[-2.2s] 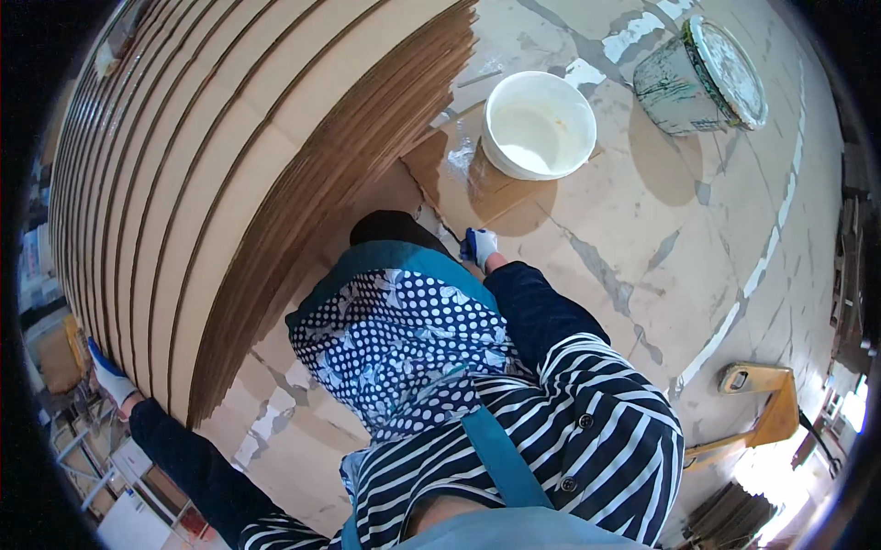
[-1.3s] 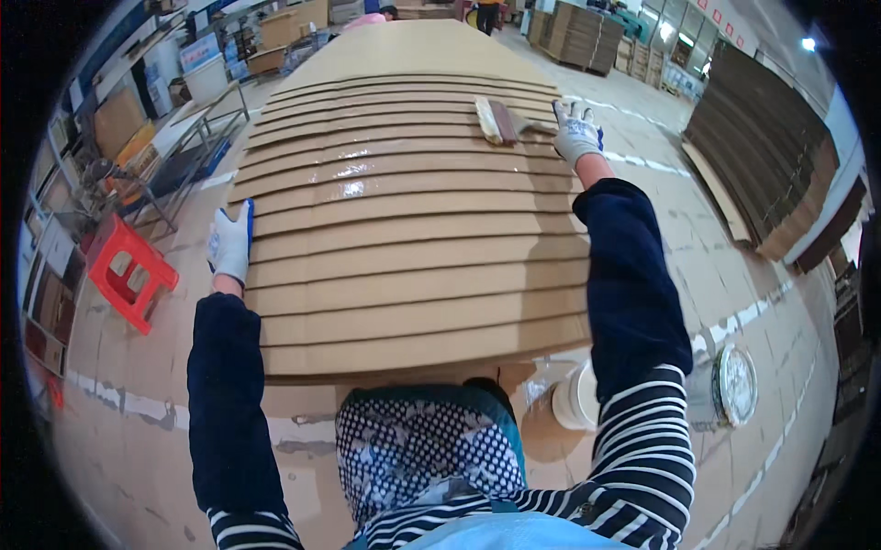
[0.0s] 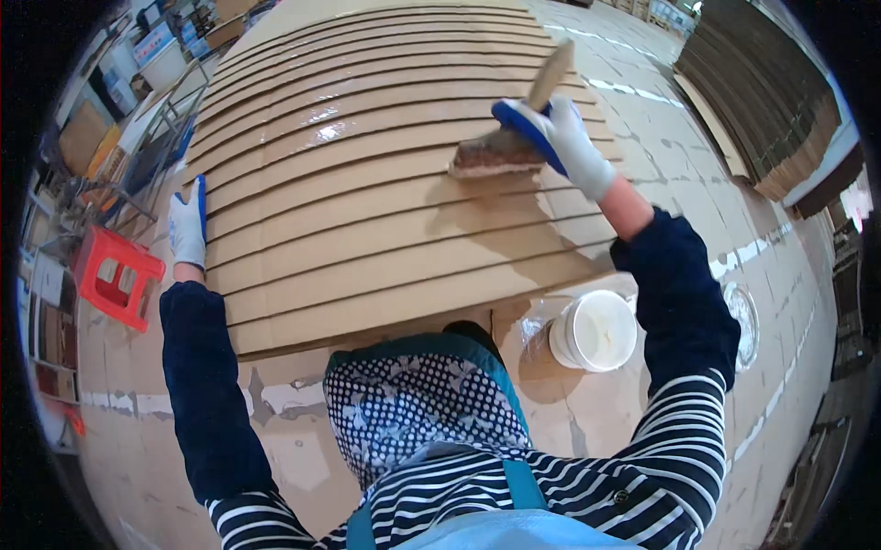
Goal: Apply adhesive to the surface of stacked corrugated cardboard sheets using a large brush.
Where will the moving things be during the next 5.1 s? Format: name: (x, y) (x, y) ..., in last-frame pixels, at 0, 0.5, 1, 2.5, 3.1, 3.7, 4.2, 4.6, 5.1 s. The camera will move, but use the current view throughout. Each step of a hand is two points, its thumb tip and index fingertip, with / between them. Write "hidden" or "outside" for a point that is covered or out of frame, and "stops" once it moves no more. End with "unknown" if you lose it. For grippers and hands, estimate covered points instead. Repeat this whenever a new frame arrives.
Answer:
wide wooden-handled glue brush: (509, 142) (646, 325) (584, 323) (662, 318) (383, 163) (409, 145) (315, 126) (288, 104) (339, 194)
left hand: (198, 180)/(177, 194) (179, 185)/(171, 181) (185, 175)/(176, 180) (184, 175)/(183, 176) (212, 171)/(193, 183) (220, 169)/(198, 184) (221, 167)/(206, 186) (227, 166)/(207, 184) (219, 167)/(202, 185)
right hand: (510, 108)/(521, 122) (661, 314)/(659, 305) (591, 310)/(590, 316) (654, 331)/(661, 319) (393, 145)/(384, 127) (404, 107)/(427, 115) (303, 103)/(326, 95) (280, 96)/(304, 84) (327, 146)/(330, 157)

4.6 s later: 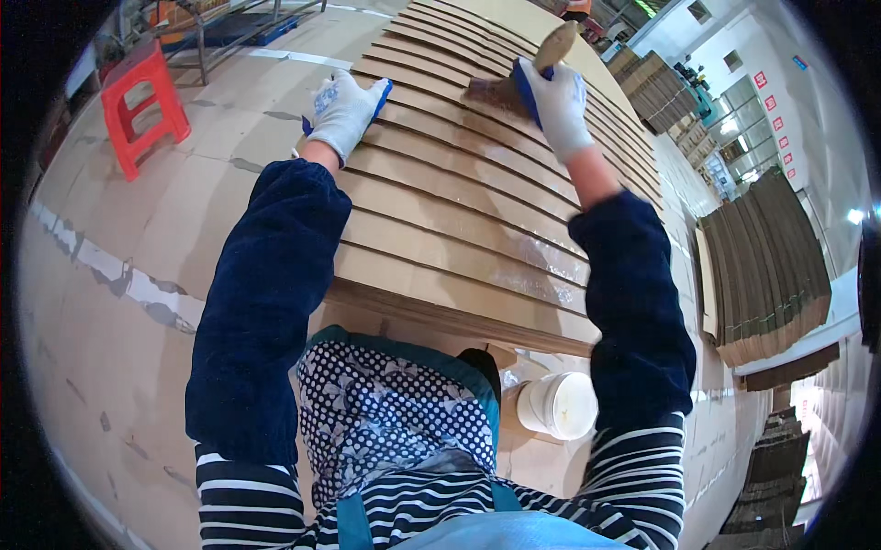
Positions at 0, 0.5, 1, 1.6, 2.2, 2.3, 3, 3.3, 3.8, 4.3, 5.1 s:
wide wooden-handled glue brush: (509, 89) (548, 208) (600, 131) (562, 85) (522, 63) (512, 74) (480, 153) (476, 258) (487, 203) (507, 286) (600, 187)
left hand: (387, 84)/(342, 81) (385, 77)/(341, 78) (379, 78)/(333, 75) (379, 80)/(338, 78) (385, 82)/(343, 78) (385, 83)/(345, 78) (382, 80)/(345, 74) (383, 76)/(343, 71) (382, 77)/(342, 74) (377, 75)/(342, 68) (346, 68)/(311, 62)
right hand: (516, 79)/(531, 87) (574, 169)/(560, 175) (610, 122)/(601, 122) (572, 74)/(572, 75) (525, 47)/(532, 54) (520, 50)/(530, 60) (468, 126)/(490, 109) (464, 230)/(481, 207) (490, 187)/(495, 176) (518, 237)/(520, 224) (616, 183)/(613, 181)

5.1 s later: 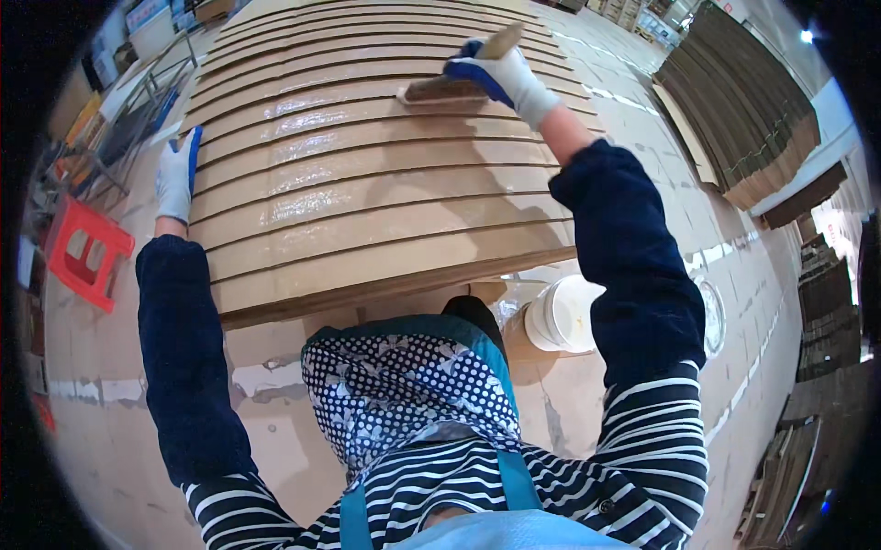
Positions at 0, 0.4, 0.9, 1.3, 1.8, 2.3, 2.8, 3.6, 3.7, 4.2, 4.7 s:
wide wooden-handled glue brush: (454, 87) (672, 260) (573, 307) (552, 314) (603, 309) (616, 318) (636, 187) (496, 68) (505, 95) (495, 63) (539, 202)
right hand: (468, 73)/(467, 74) (703, 267)/(697, 249) (582, 299)/(584, 300) (554, 307)/(561, 309) (621, 316)/(616, 310) (623, 328)/(626, 321) (682, 209)/(668, 189) (506, 34)/(511, 39) (516, 60)/(519, 63) (511, 30)/(516, 46) (549, 163)/(548, 169)

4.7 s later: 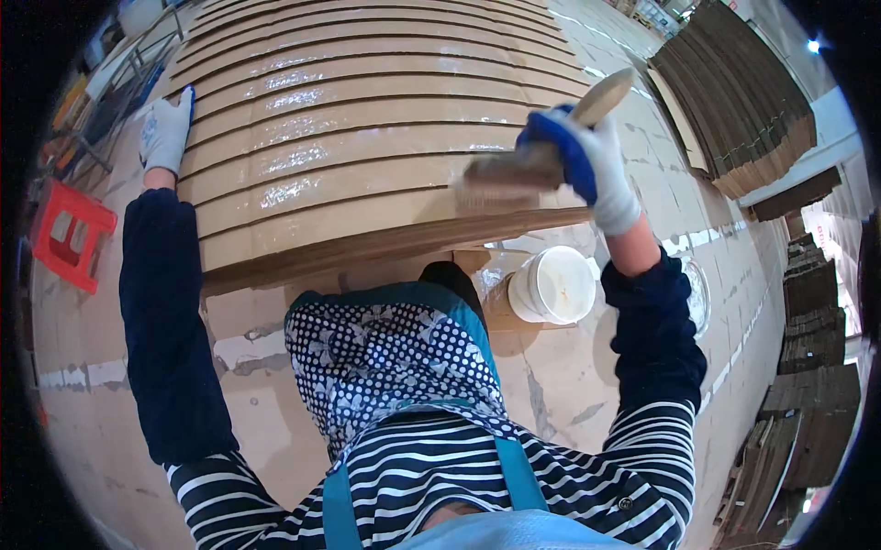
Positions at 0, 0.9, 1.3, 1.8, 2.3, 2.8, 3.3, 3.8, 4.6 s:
wide wooden-handled glue brush: (526, 164) (414, 134) (466, 151) (285, 248) (304, 300) (548, 240) (591, 220) (547, 85) (560, 164)
right hand: (537, 125)/(536, 132) (421, 88)/(436, 84) (504, 130)/(506, 134) (322, 252)/(323, 240) (339, 301)/(334, 289) (580, 222)/(571, 216) (620, 210)/(609, 200) (567, 60)/(563, 70) (584, 170)/(569, 163)

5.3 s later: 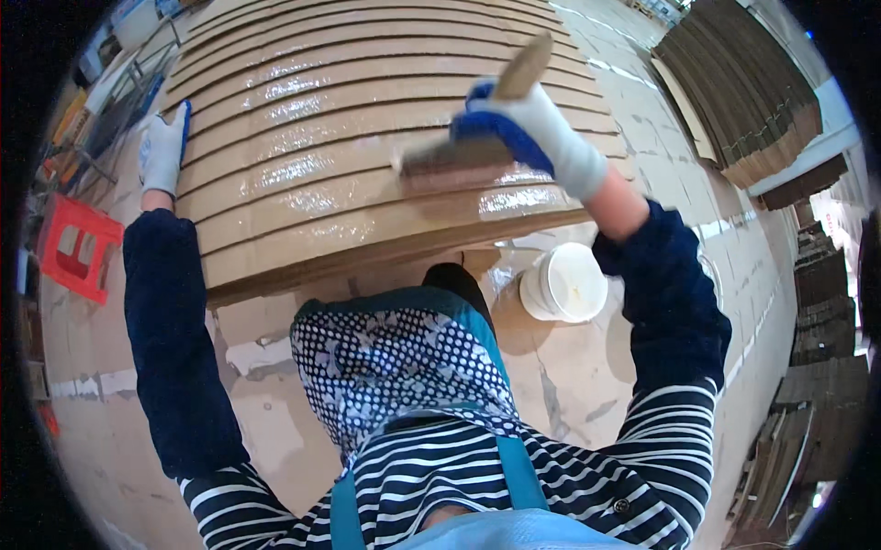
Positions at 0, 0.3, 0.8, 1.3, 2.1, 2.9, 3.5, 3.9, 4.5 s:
wide wooden-handled glue brush: (463, 154) (564, 172) (350, 250) (532, 327) (505, 313) stops
fanned bunch of corrugated cardboard sheets: (372, 80) (372, 80) (372, 80) (372, 80) (372, 80) (359, 77) (383, 116) (373, 113) (344, 107)
left hand: (186, 105)/(160, 116) (174, 112)/(152, 128) (181, 110)/(159, 127) (180, 131)/(164, 119) (160, 126)/(140, 158) (130, 282)/(135, 312) (110, 318)/(99, 294) (112, 263)/(115, 260) (139, 285)/(152, 311)
right hand: (469, 120)/(464, 110) (565, 168)/(564, 162) (364, 299)/(353, 279) (543, 318)/(548, 315) (593, 251)/(599, 240) (621, 184)/(632, 192) (651, 191)/(659, 178) (639, 159)/(635, 164) (633, 176)/(633, 185)

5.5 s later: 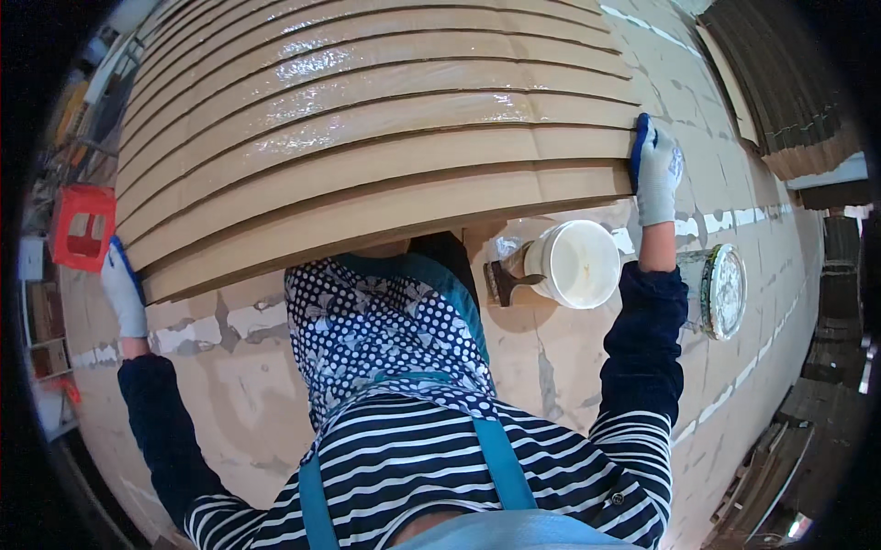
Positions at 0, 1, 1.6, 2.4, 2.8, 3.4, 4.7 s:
fanned bunch of corrugated cardboard sheets: (372, 66) (361, 55) (358, 79) (332, 63) (361, 87) (346, 68) (319, 51)
left hand: (113, 243)/(115, 237) (90, 277)/(100, 256) (117, 244)/(120, 238) (82, 272)/(94, 249) (113, 261)/(113, 250) (131, 247)/(125, 232) (128, 213)/(136, 217)
right hand: (649, 120)/(648, 130) (686, 137)/(663, 132) (643, 126)/(647, 143) (686, 144)/(677, 124) (654, 136)/(645, 139) (632, 116)/(631, 125) (614, 88)/(618, 101)

